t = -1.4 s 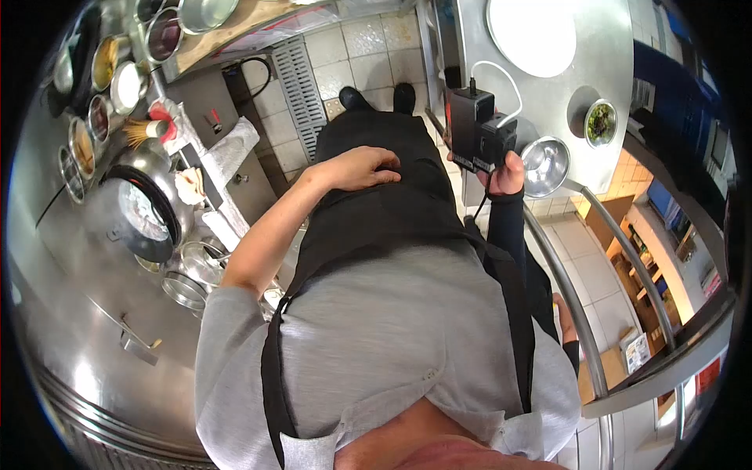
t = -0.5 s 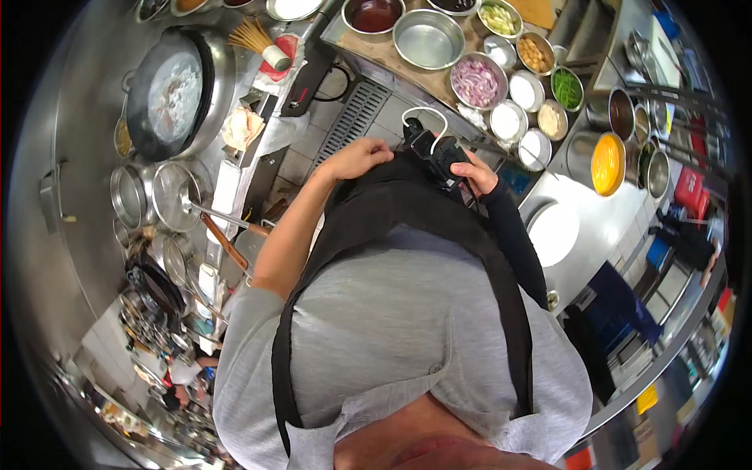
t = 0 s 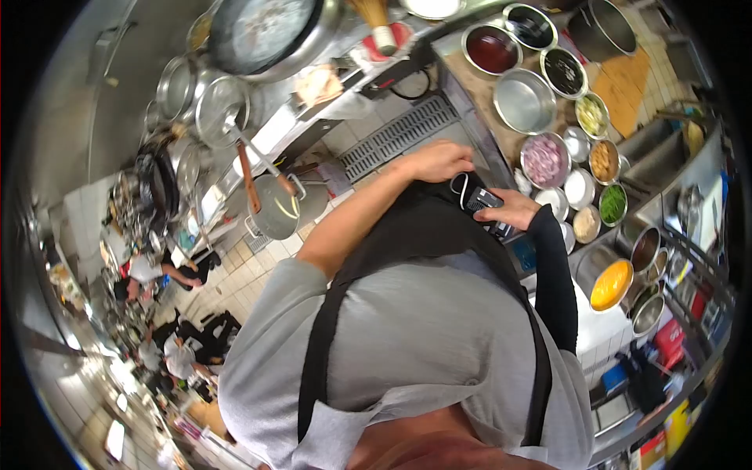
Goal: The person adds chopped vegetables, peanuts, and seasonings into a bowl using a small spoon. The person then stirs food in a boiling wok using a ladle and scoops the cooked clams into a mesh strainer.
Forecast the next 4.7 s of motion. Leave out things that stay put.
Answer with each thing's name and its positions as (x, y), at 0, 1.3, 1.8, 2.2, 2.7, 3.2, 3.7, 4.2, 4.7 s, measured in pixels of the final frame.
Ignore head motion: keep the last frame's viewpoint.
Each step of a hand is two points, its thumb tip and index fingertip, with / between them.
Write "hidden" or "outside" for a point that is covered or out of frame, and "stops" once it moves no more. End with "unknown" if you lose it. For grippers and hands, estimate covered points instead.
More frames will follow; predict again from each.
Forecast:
black electronic device with cables: (479, 200) (426, 218) (419, 222) (418, 224) (411, 223) hidden hidden hidden hidden
left hand: (473, 168)/(463, 166) (387, 227)/(387, 217) (371, 249)/(382, 242) (382, 245)/(386, 235) (345, 232)/(351, 225) (364, 203)/(370, 198) (384, 225)/(381, 218) (406, 202)/(401, 196) (492, 263)/(492, 253)
right hand: (477, 216)/(479, 204) (420, 224)/(436, 220) (415, 224)/(434, 227) (412, 223)/(433, 230) (418, 235)/(431, 223) (369, 209)/(381, 202) (461, 219)/(461, 222) (493, 290)/(492, 286) (485, 372)/(482, 368)

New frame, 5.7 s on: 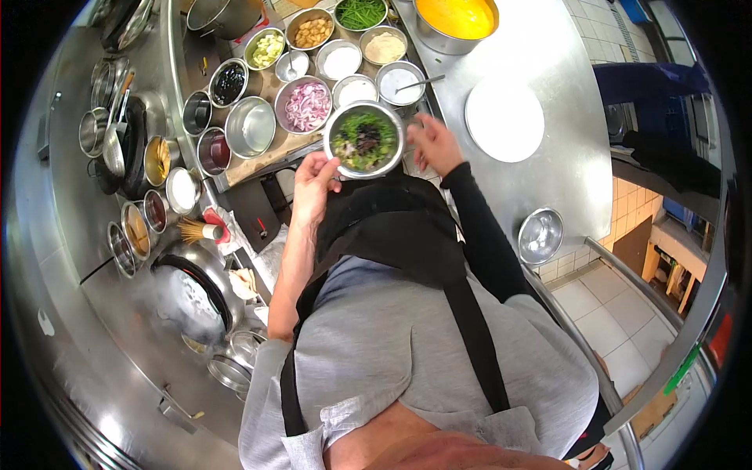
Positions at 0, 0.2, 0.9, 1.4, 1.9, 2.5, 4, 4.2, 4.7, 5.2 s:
small steel bowl of chopped vegetables: (363, 140) (330, 149) (311, 122) (304, 101) (336, 56) (285, 125) (318, 86) (287, 104) (232, 130) (236, 110)
small metal spoon: (418, 83) (412, 85) (393, 54) (397, 60) (395, 54) (359, 102) (403, 83) (404, 80) (405, 73) hidden
left hand: (335, 159)/(334, 158) (306, 173)/(305, 173) (288, 147)/(287, 147) (282, 125)/(280, 125) (316, 78)/(314, 81) (269, 149)/(266, 151) (298, 107)/(297, 110) (269, 129)/(267, 130) (217, 155)/(218, 156) (218, 133)/(217, 134)
right hand: (411, 130)/(414, 118) (428, 77)/(442, 75) (400, 56)/(398, 54) (420, 56)/(412, 56) (412, 57)/(407, 52) (373, 98)/(369, 99) (410, 75)/(417, 72) (357, 55)/(367, 44) (311, 16)/(314, 14) (307, 37)/(304, 34)

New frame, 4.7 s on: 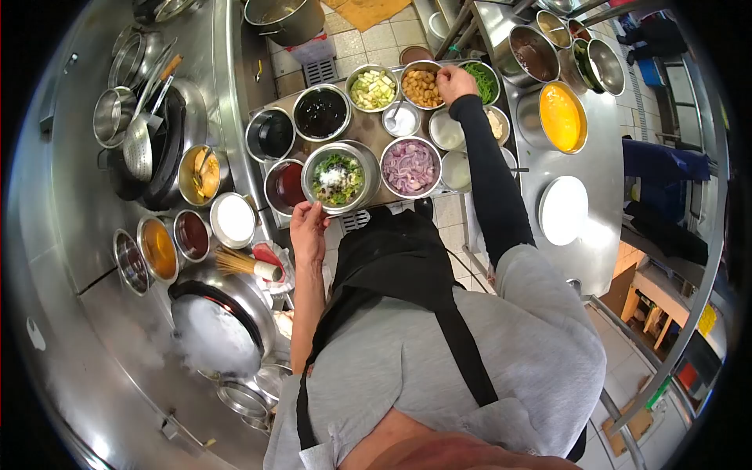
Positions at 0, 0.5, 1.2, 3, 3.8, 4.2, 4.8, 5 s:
small steel bowl of chopped vegetables: (337, 177) (345, 156) (383, 138) hidden hidden hidden hidden hidden
long steel ladle: hidden hidden hidden (325, 371) (325, 371) (310, 373) (233, 312) (213, 308)
white towel: hidden hidden hidden (316, 302) (320, 307) (335, 292) hidden hidden
left hand: (316, 203)/(314, 203) (319, 177)/(316, 178) (363, 158)/(359, 160) (358, 272)/(354, 271) (333, 294)/(336, 290) (348, 303)/(350, 299) (294, 349)/(296, 352) (288, 322)/(282, 335)
right hand: (440, 76)/(440, 73) (417, 89)/(409, 82) (434, 83)/(427, 80) (416, 247)/(415, 240) (330, 334)/(329, 326) (338, 381)/(335, 376) (247, 304)/(236, 300) (237, 309)/(235, 305)

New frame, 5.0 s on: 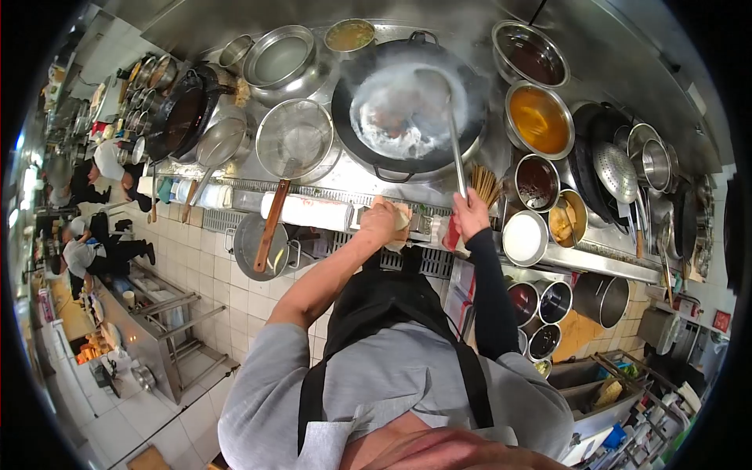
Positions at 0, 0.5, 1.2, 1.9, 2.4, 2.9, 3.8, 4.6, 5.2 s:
long steel ladle: (454, 139) (424, 149) (406, 159) (410, 176) (391, 172) (377, 155) (313, 155) (403, 148) (389, 173)
crumpled cream cloth: (397, 219) (364, 244) (291, 206) (292, 205) stops
scoop of cooked clams: hidden (381, 111) (364, 124) (373, 131) (362, 135) (358, 117) (294, 138) stops
left hand: (403, 233)/(382, 206) (362, 238)/(370, 239) (291, 197)/(297, 198) (293, 196)/(298, 199) (293, 196)/(297, 198) (293, 197)/(298, 199) (293, 197)/(297, 198) (299, 199)/(303, 201) (299, 198)/(305, 201)
right hand: (456, 195)/(457, 190) (436, 171)/(426, 172) (406, 209)/(401, 204) (411, 237)/(411, 230) (393, 225)/(385, 221) (375, 204)/(367, 203) (313, 200)/(315, 197) (405, 171)/(390, 170) (389, 226)/(384, 221)

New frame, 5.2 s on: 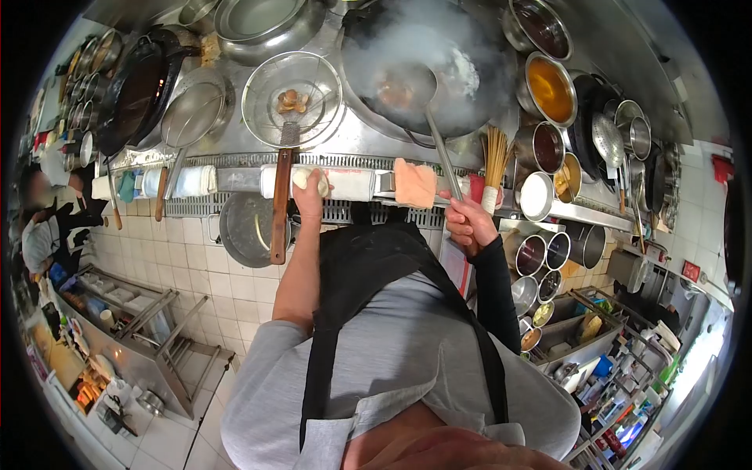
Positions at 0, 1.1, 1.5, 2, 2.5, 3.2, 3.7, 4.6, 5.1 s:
long steel ladle: (438, 141) (445, 134) (449, 140) (426, 127) (418, 113) (357, 124) (341, 130) (321, 141) (324, 140)
right hand: (455, 201)/(444, 195) (454, 205)/(449, 195) (455, 213)/(449, 203) (442, 187)/(431, 182) (440, 167)/(425, 164) (380, 180)/(375, 175) (367, 182)/(365, 176) (353, 188)/(353, 181) (357, 187)/(350, 185)

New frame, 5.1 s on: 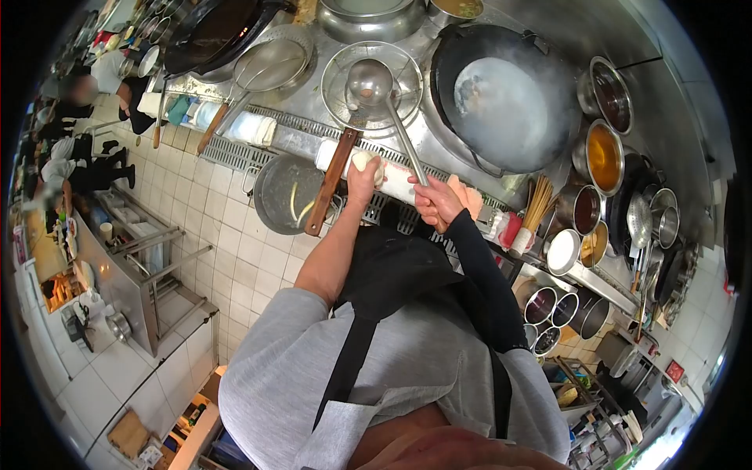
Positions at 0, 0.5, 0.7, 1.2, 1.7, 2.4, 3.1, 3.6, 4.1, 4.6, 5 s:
long steel ladle: (401, 132) (509, 139) (548, 140) (520, 156) (519, 156) (521, 168) (508, 148) (516, 165) (532, 171) (519, 169) (519, 163)
right hand: (417, 186)/(410, 182) (503, 201)/(499, 190) (518, 179)/(521, 180) (523, 181)/(514, 178) (520, 216)/(513, 209) (515, 230)/(511, 223) (512, 215)/(515, 204) (518, 224)/(509, 218) (524, 233)/(518, 225) (515, 234)/(514, 227) (519, 220)/(512, 215)

